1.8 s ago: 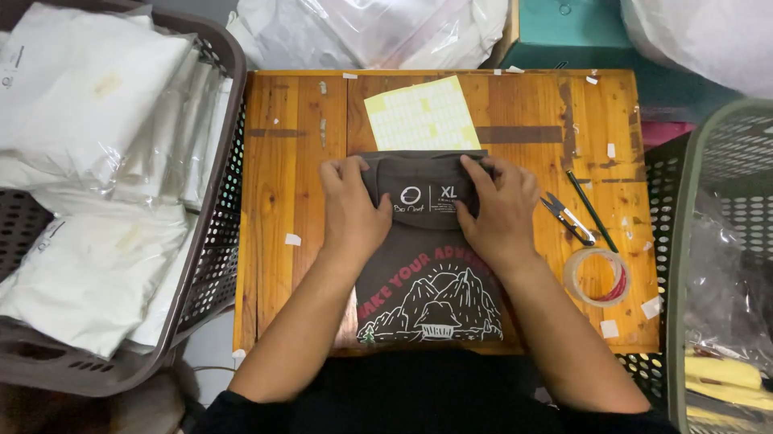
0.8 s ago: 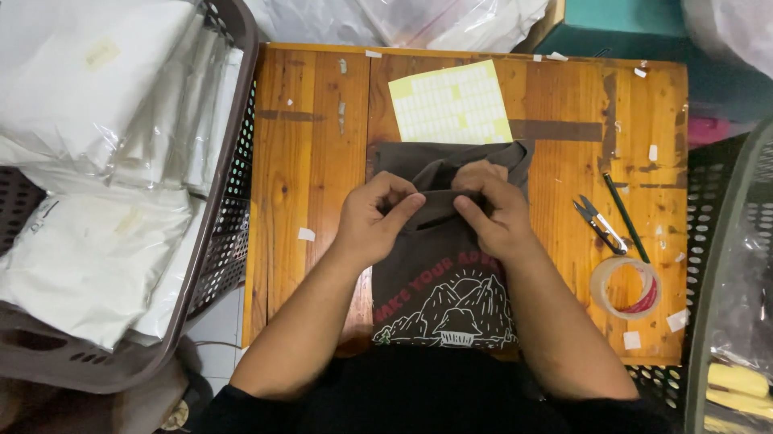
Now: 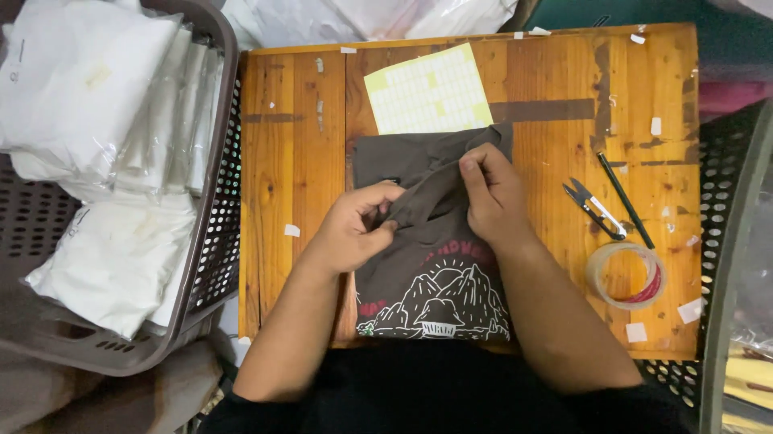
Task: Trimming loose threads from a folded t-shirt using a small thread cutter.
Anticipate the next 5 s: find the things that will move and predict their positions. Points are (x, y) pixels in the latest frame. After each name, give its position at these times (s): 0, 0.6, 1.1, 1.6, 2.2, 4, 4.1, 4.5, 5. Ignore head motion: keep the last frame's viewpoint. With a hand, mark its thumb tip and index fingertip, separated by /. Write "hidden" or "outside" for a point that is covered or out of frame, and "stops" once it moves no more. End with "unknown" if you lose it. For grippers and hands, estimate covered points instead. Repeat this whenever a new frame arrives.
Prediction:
dark gray printed t-shirt: (432, 237) (424, 226) (419, 225) (423, 223) (431, 217) (441, 256) (440, 256) (430, 255) (425, 251)
left hand: (398, 226)/(415, 212) (382, 196)/(403, 177) (395, 189)/(402, 193) (378, 185)/(377, 199) (423, 183)/(421, 190) (430, 186)/(402, 199) unknown
right hand: (471, 154)/(461, 180) (459, 155)/(452, 188) (452, 165)/(448, 195) (451, 176)/(458, 187) (450, 178)/(453, 184) unknown

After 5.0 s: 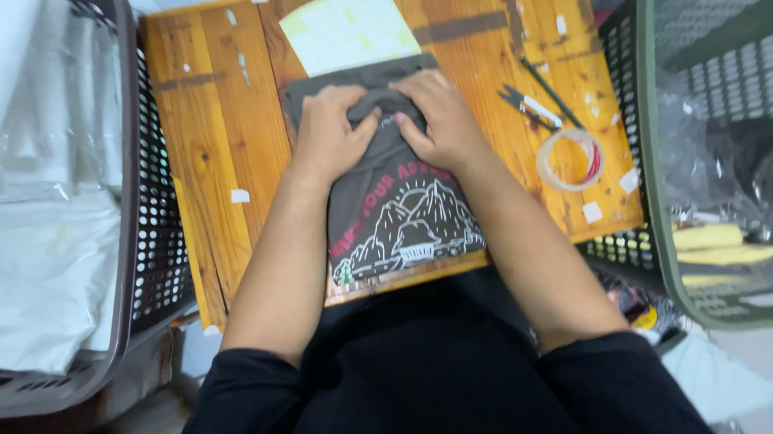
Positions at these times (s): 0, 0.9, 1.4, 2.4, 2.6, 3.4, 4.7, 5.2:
dark gray printed t-shirt: (386, 172) (389, 169) (392, 153) (389, 152) (386, 155) (385, 140) (381, 130) (387, 130)
left hand: (379, 111)/(374, 109) (380, 110)/(370, 106) (361, 96)/(357, 101) (386, 95)/(380, 57) (369, 89)/(361, 90) (385, 94)/(367, 73) (393, 125)/(399, 120) (400, 127)/(399, 118)
right hand: (398, 116)/(389, 89) (410, 86)/(416, 89) (430, 66)/(444, 66) (419, 96)/(421, 46) (424, 88)/(429, 49) (434, 83)/(424, 60) (433, 113)/(427, 105) (442, 105)/(432, 92)

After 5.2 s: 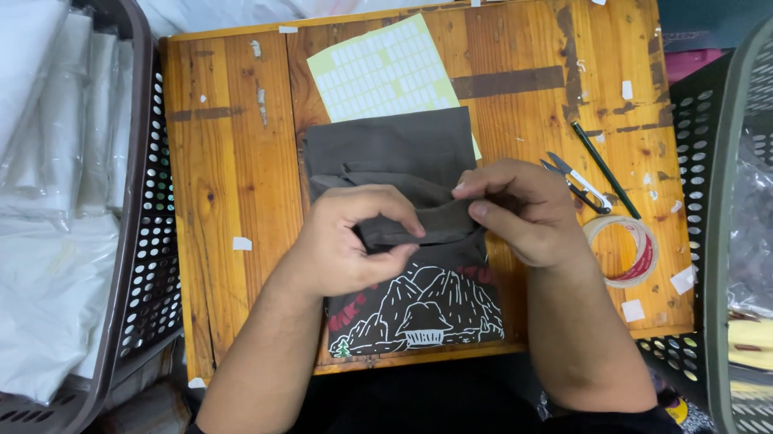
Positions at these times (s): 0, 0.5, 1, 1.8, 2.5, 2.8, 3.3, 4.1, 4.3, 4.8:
dark gray printed t-shirt: (405, 235) (408, 236) (403, 240) (406, 236) (399, 245) (391, 252) (392, 256) (387, 232) (387, 225) (389, 219)
small black and white thread cutter: (579, 184) (579, 184) (579, 184) (579, 184) (579, 184) (578, 177) (467, 193) (487, 197) stops
left hand: (419, 241)/(420, 234) (400, 209)/(400, 171) (371, 199)/(372, 174) (393, 208)/(387, 210) (403, 236)/(405, 217) (406, 236)/(407, 219) (378, 193)/(393, 177) (411, 207)/(414, 204) (413, 208)/(418, 202) (430, 219)/(423, 203)
right hand: (474, 206)/(464, 193) (468, 178)/(456, 168) (487, 194)/(467, 162) (464, 231)/(471, 191) (560, 173)/(580, 143) (574, 182)/(574, 158) (413, 220)/(409, 166) (442, 209)/(434, 196) (440, 219)/(441, 193) (438, 212)/(440, 203)

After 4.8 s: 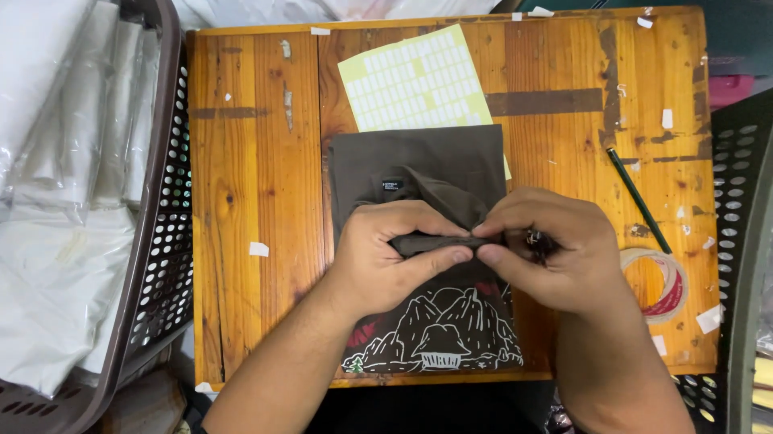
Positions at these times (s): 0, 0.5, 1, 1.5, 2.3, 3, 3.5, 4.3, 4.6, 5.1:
small black and white thread cutter: (535, 241) (527, 252) (476, 252) (454, 237) (445, 235) (436, 240) (431, 247) (434, 242) (437, 237) (450, 239)
left hand: (472, 256)/(466, 238) (462, 248)/(466, 234) (450, 235)/(452, 221) (449, 229)/(448, 217) (450, 231)/(450, 219) (450, 238)/(452, 224) (450, 242)/(453, 229) (451, 235)/(447, 223) (446, 215)/(446, 209) (456, 232)/(456, 218)
right hand: (478, 247)/(481, 237) (474, 252)/(489, 218) (480, 253)/(504, 218) (471, 238)/(491, 217) (465, 235)/(488, 222) (466, 235)/(485, 229) (467, 244)/(486, 240) (482, 242)/(500, 227) (476, 227)/(493, 203) (475, 220)/(472, 229)

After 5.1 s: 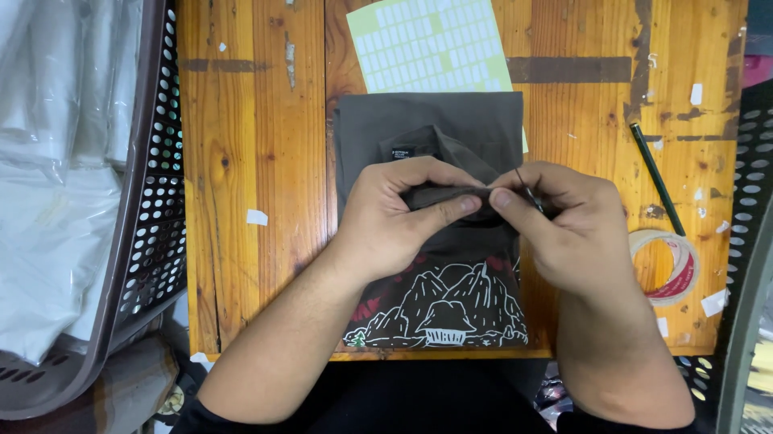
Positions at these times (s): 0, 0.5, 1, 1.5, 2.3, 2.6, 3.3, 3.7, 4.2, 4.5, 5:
small black and white thread cutter: (535, 199) (537, 201) (550, 202) (522, 204) (525, 202) (523, 204) (512, 209) (513, 209) (511, 209) (512, 209) (523, 210)
left hand: (479, 203)/(480, 188) (482, 202)/(478, 192) (477, 199)/(476, 187) (476, 188)/(473, 179) (474, 188)/(472, 179) (477, 194)/(477, 183) (477, 208)/(476, 192) (476, 206)/(476, 190) (477, 207)/(477, 191) (477, 206)/(477, 193) (472, 200)/(472, 187)
right hand: (497, 192)/(492, 202) (490, 198)/(491, 191) (520, 204)/(529, 165) (485, 200)/(500, 186) (491, 194)/(508, 179) (490, 195)/(508, 183) (487, 207)/(510, 198) (486, 206)/(512, 202) (484, 208)/(512, 208) (486, 208)/(511, 208) (496, 204)/(518, 195)

